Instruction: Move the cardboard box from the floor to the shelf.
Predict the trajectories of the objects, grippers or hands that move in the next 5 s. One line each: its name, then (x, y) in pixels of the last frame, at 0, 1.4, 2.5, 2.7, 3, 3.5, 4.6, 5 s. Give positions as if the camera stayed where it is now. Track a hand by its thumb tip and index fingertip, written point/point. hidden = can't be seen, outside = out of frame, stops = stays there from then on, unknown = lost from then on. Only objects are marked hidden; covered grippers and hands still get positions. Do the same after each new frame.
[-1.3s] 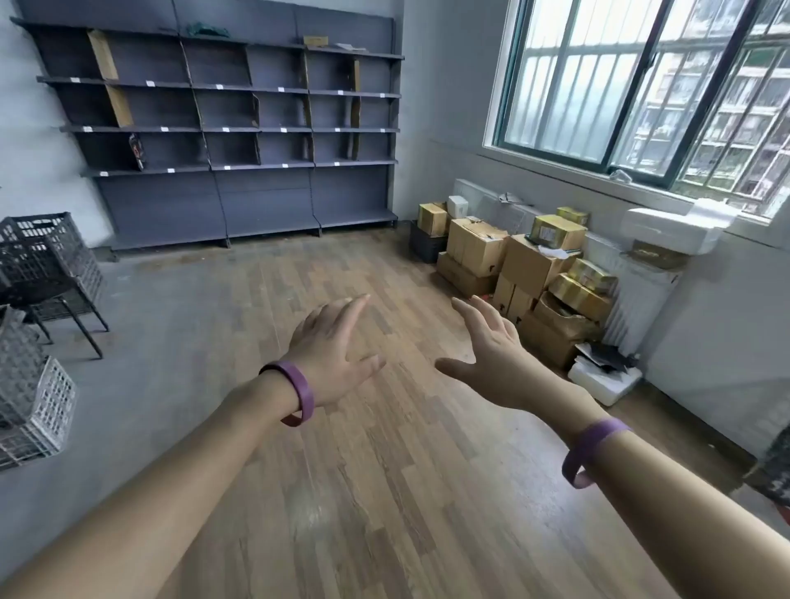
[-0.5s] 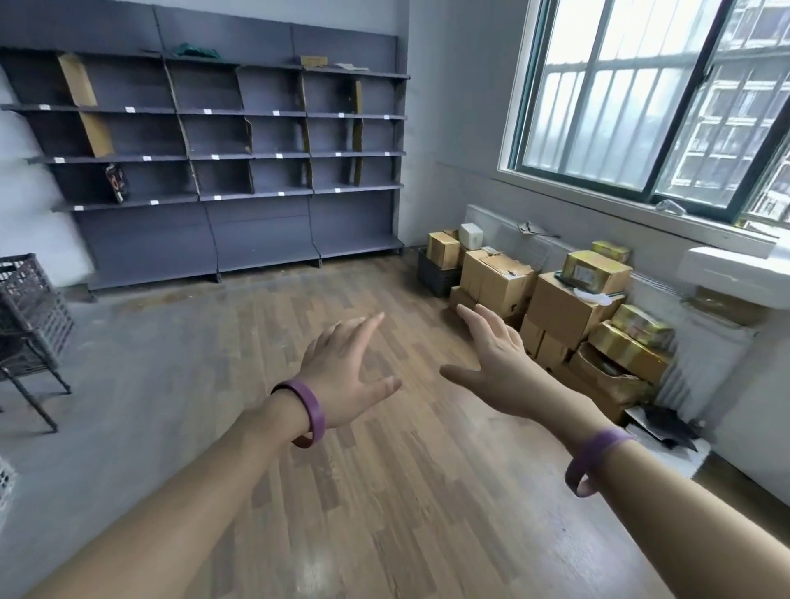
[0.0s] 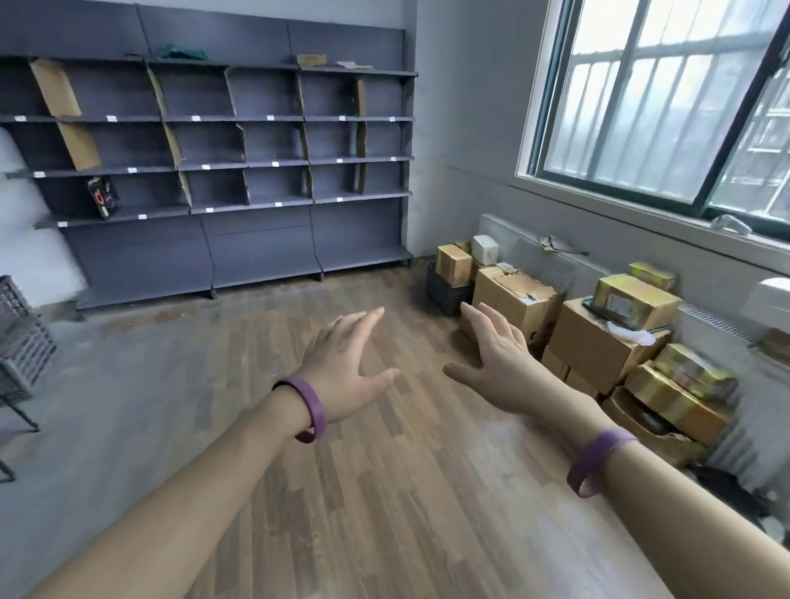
left hand: (397, 363)/(383, 301) (412, 192)/(410, 179) (414, 167)/(414, 159) (417, 167)/(417, 160) (423, 168)/(424, 161) (439, 166)/(439, 161) (451, 230)/(454, 231) (448, 248)/(453, 245)
right hand: (441, 363)/(461, 300) (429, 200)/(437, 182) (427, 176)/(432, 165) (429, 174)/(435, 164) (433, 174)/(440, 165) (448, 173)/(453, 166) (461, 237)/(470, 241) (457, 252)/(469, 255)

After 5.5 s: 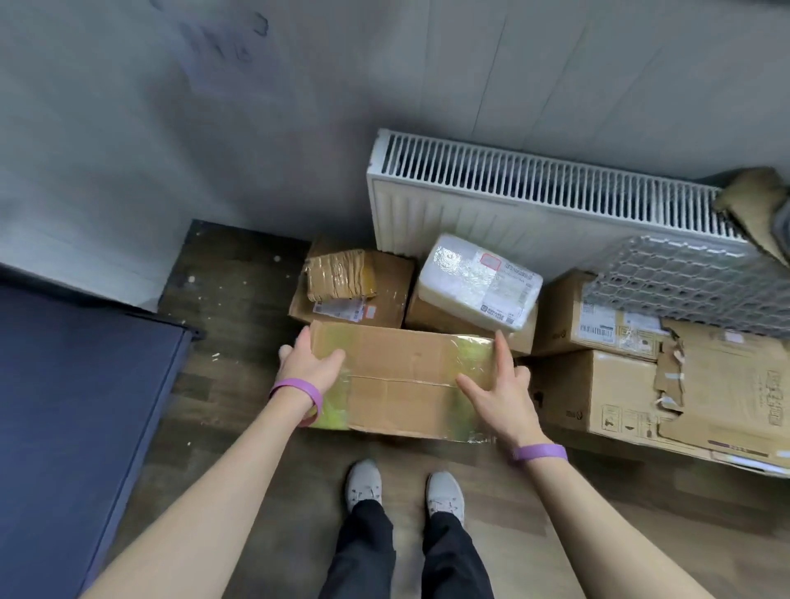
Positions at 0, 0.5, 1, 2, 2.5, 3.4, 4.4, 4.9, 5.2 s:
cardboard box with yellow tape: (401, 383) (360, 179) (299, 87) outside hidden hidden hidden hidden hidden
left hand: (339, 346)/(312, 322) (101, 147)/(86, 209) (26, 391)/outside unknown
right hand: (457, 373)/(496, 327) (545, 166)/(543, 199) (538, 226)/(584, 83) unknown

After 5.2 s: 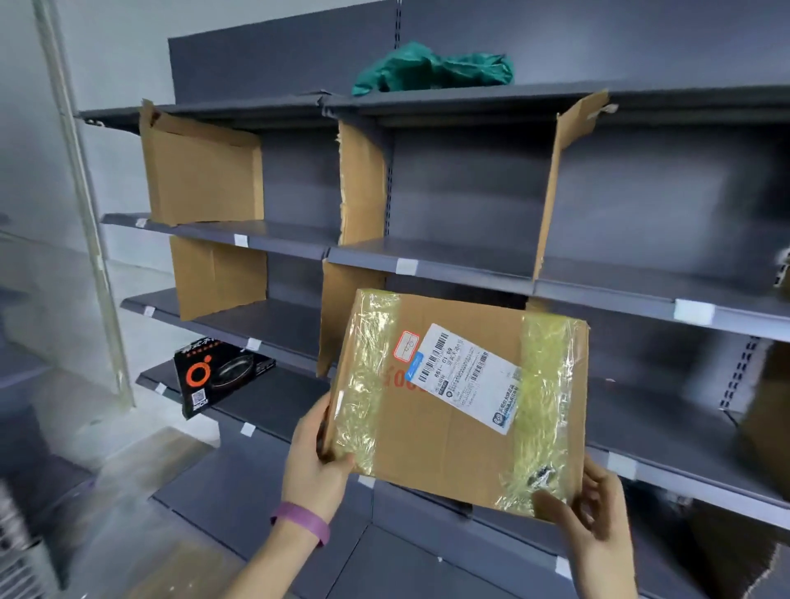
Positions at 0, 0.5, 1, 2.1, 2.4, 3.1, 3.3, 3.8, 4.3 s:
cardboard box with yellow tape: (457, 399) (363, 355) (273, 308) (158, 295) (127, 296) (30, 271) (35, 266) (47, 267) (27, 310)
left hand: (348, 459)/(344, 393) (287, 402)/(286, 349) (214, 355)/(209, 314) (120, 338)/(128, 304) (78, 339)/(85, 303) (1, 310)/(9, 283) (10, 296)/(19, 273) (33, 289)/(41, 273) (11, 327)/(22, 312)
right hand: (532, 502)/(562, 453) (434, 430)/(463, 400) (331, 362)/(345, 336) (202, 343)/(213, 323) (173, 336)/(198, 320) (57, 306)/(89, 293) (78, 307)/(81, 289) (86, 298)/(95, 284) (71, 342)/(93, 336)

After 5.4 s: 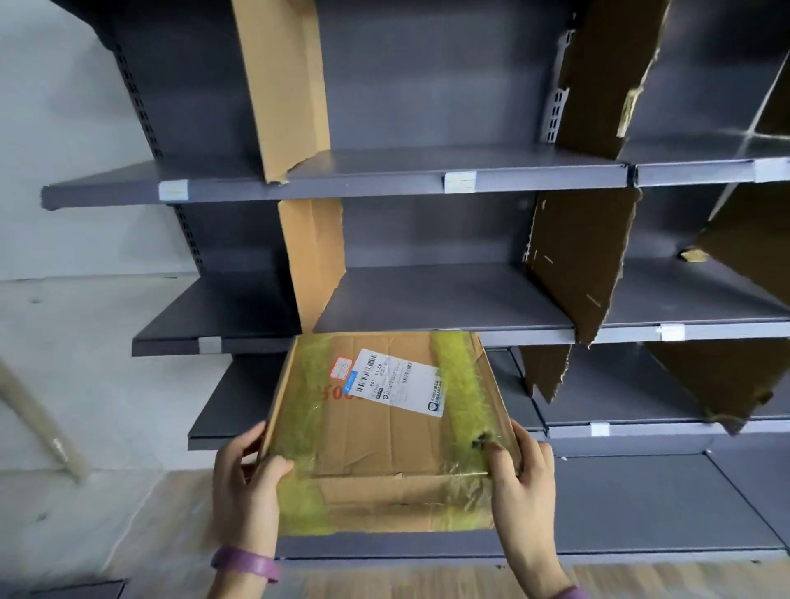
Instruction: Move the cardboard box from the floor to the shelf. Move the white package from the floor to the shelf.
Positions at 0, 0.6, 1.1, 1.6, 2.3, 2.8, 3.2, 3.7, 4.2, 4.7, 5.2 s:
cardboard box with yellow tape: (389, 429) (465, 296) (449, 263) (453, 270) (447, 267) (447, 267) hidden hidden hidden hidden hidden
left hand: (282, 461)/(272, 423) (388, 317)/(372, 294) (393, 266)/(392, 258) (393, 318)/(386, 309) (392, 320)/(374, 300) (632, 399)/(622, 360) outside outside outside outside outside
right hand: (492, 448)/(491, 419) (546, 302)/(551, 289) (514, 261)/(510, 252) (507, 313)/(514, 315) (507, 317)/(516, 301) (668, 420)/(684, 385) outside outside outside unknown

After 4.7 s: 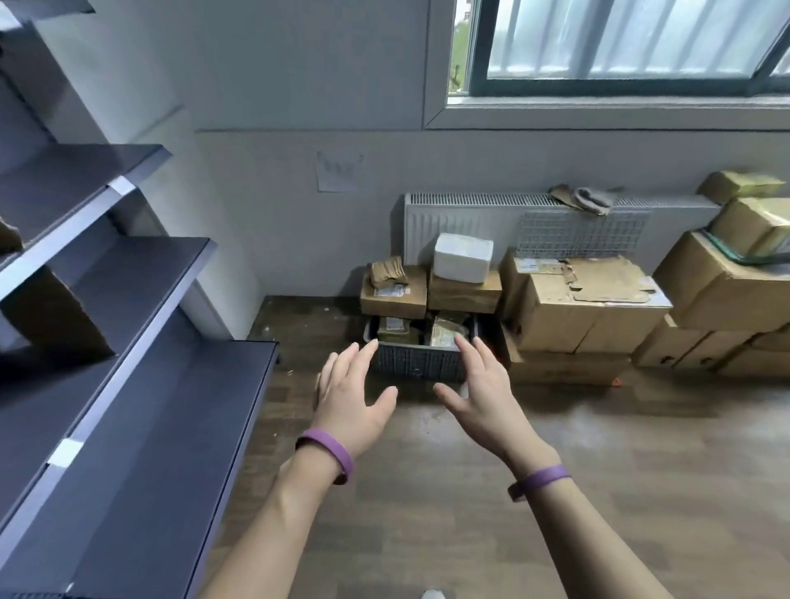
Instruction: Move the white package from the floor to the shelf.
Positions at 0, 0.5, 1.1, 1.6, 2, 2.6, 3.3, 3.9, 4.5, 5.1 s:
white foam package: (462, 257) (462, 257) (462, 257) (462, 257) (462, 257) (466, 248) (375, 146) (216, 138) (128, 35) outside
left hand: (391, 382)/(374, 335) (418, 253)/(409, 226) (434, 197)/(430, 184) (458, 203)/(451, 197) (455, 234)/(450, 228) (453, 245)/(449, 235) (372, 164)/(356, 138) (229, 176)/(193, 133) (148, 85)/(114, 12) outside
right hand: (436, 381)/(459, 331) (448, 261)/(465, 229) (467, 205)/(478, 188) (488, 207)/(491, 197) (482, 235)/(485, 228) (478, 253)/(486, 241) (406, 153)/(398, 123) (269, 150)/(243, 102) (192, 69)/(168, 5) outside

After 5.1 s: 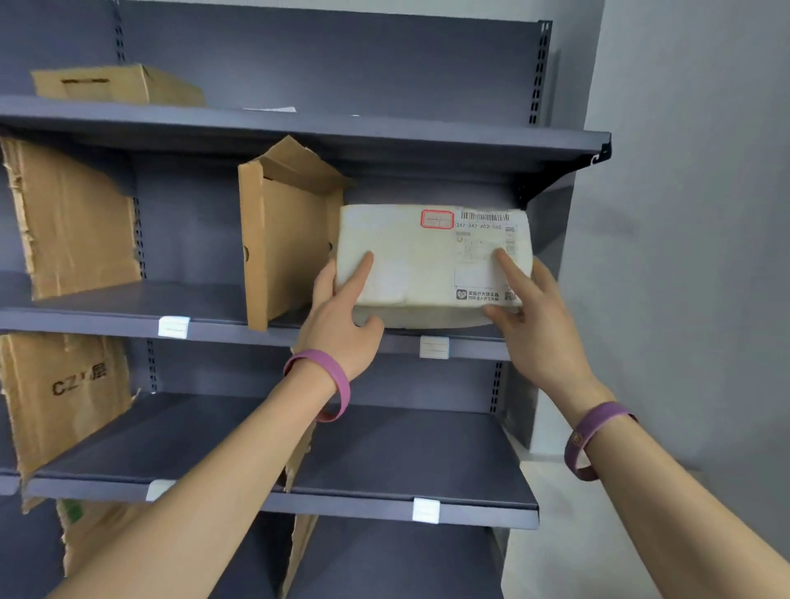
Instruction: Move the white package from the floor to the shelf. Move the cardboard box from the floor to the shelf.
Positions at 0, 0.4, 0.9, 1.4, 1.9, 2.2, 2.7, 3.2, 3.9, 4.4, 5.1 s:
white foam package: (433, 266) (430, 270) (428, 282) (430, 285) (430, 285) (430, 285) hidden hidden hidden hidden hidden
left hand: (371, 312)/(367, 246) (382, 284)/(373, 223) (377, 343)/(380, 293) (393, 357)/(394, 310) (420, 380)/(417, 328) (538, 519)/(546, 460) outside unknown
right hand: (492, 304)/(501, 245) (482, 271)/(494, 235) (464, 330)/(471, 287) (456, 358)/(460, 327) (466, 384)/(471, 346) (558, 515)/(583, 473) unknown

